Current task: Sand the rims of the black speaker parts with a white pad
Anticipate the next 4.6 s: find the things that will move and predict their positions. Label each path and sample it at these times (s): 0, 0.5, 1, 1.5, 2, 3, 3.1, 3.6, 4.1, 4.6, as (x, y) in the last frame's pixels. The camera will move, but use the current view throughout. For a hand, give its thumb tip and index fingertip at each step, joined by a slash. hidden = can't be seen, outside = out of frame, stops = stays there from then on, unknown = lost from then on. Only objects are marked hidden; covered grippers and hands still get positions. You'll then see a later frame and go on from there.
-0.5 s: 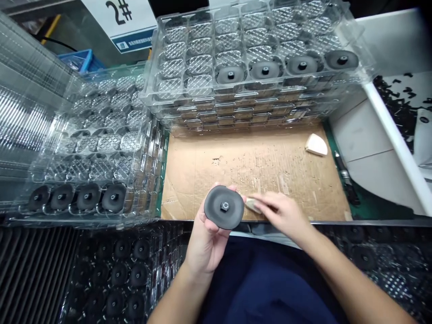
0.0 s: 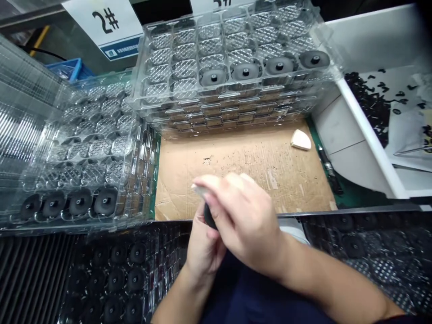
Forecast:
black speaker part: (211, 216) (239, 227) (249, 231) (234, 222) hidden (233, 231) (230, 228) (199, 223) (225, 220) (245, 225)
white wedge-shaped sanding pad: (200, 191) (245, 190) (283, 190) (264, 218) (237, 242) (207, 212) (231, 187) (237, 183) (239, 182) (243, 186)
left hand: (219, 223)/(214, 189) (224, 238)/(236, 198) (229, 244)/(249, 202) (219, 224)/(236, 203) unknown
right hand: (218, 206)/(202, 197) (243, 209)/(223, 215) (283, 194)/(269, 184) (265, 212)/(252, 210) (252, 240)/(229, 225) (240, 207)/(212, 210) (247, 187)/(225, 186) (245, 183)/(238, 174) (250, 182)/(244, 174) (262, 235)/(249, 222)

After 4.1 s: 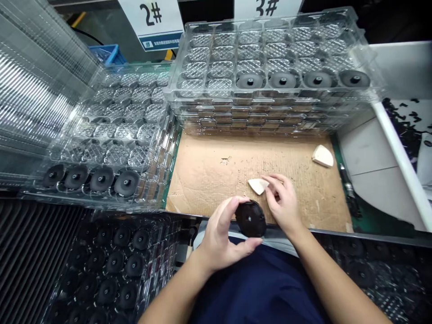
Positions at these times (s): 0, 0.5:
black speaker part: (250, 219) (267, 228)
white wedge-shaped sanding pad: (257, 185) (270, 189)
left hand: (257, 243)/(235, 196) (270, 246)/(255, 198)
right hand: (269, 187)/(262, 179) (285, 241)/(271, 226)

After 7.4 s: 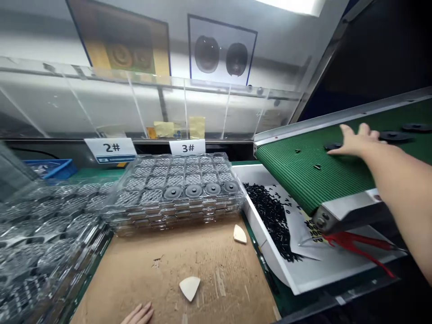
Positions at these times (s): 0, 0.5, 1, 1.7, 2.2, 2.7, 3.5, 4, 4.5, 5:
black speaker part: (335, 147) (292, 224) outside outside outside outside outside outside outside outside
white wedge-shaped sanding pad: (190, 288) (190, 288) (190, 288) (186, 299) outside outside outside outside (201, 302) (207, 279)

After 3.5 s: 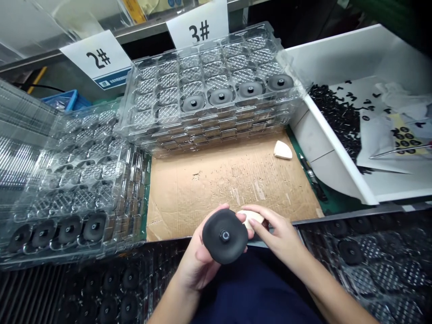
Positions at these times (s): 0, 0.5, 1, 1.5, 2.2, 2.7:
black speaker part: (225, 237) (200, 235) (184, 247) (206, 244) (233, 273) outside
white wedge-shaped sanding pad: (251, 219) (234, 219) (238, 202) (242, 187) stops
left hand: (203, 250)/(226, 207) (178, 219)/(214, 215) (162, 232)/(202, 228) (191, 220)/(223, 232) (213, 251)/(245, 258) outside/(173, 302)
right hand: (251, 219)/(241, 210) (230, 225)/(222, 212) (215, 232)/(207, 222) (242, 208)/(245, 188) (256, 244)/(250, 227) (252, 304)/(244, 271)

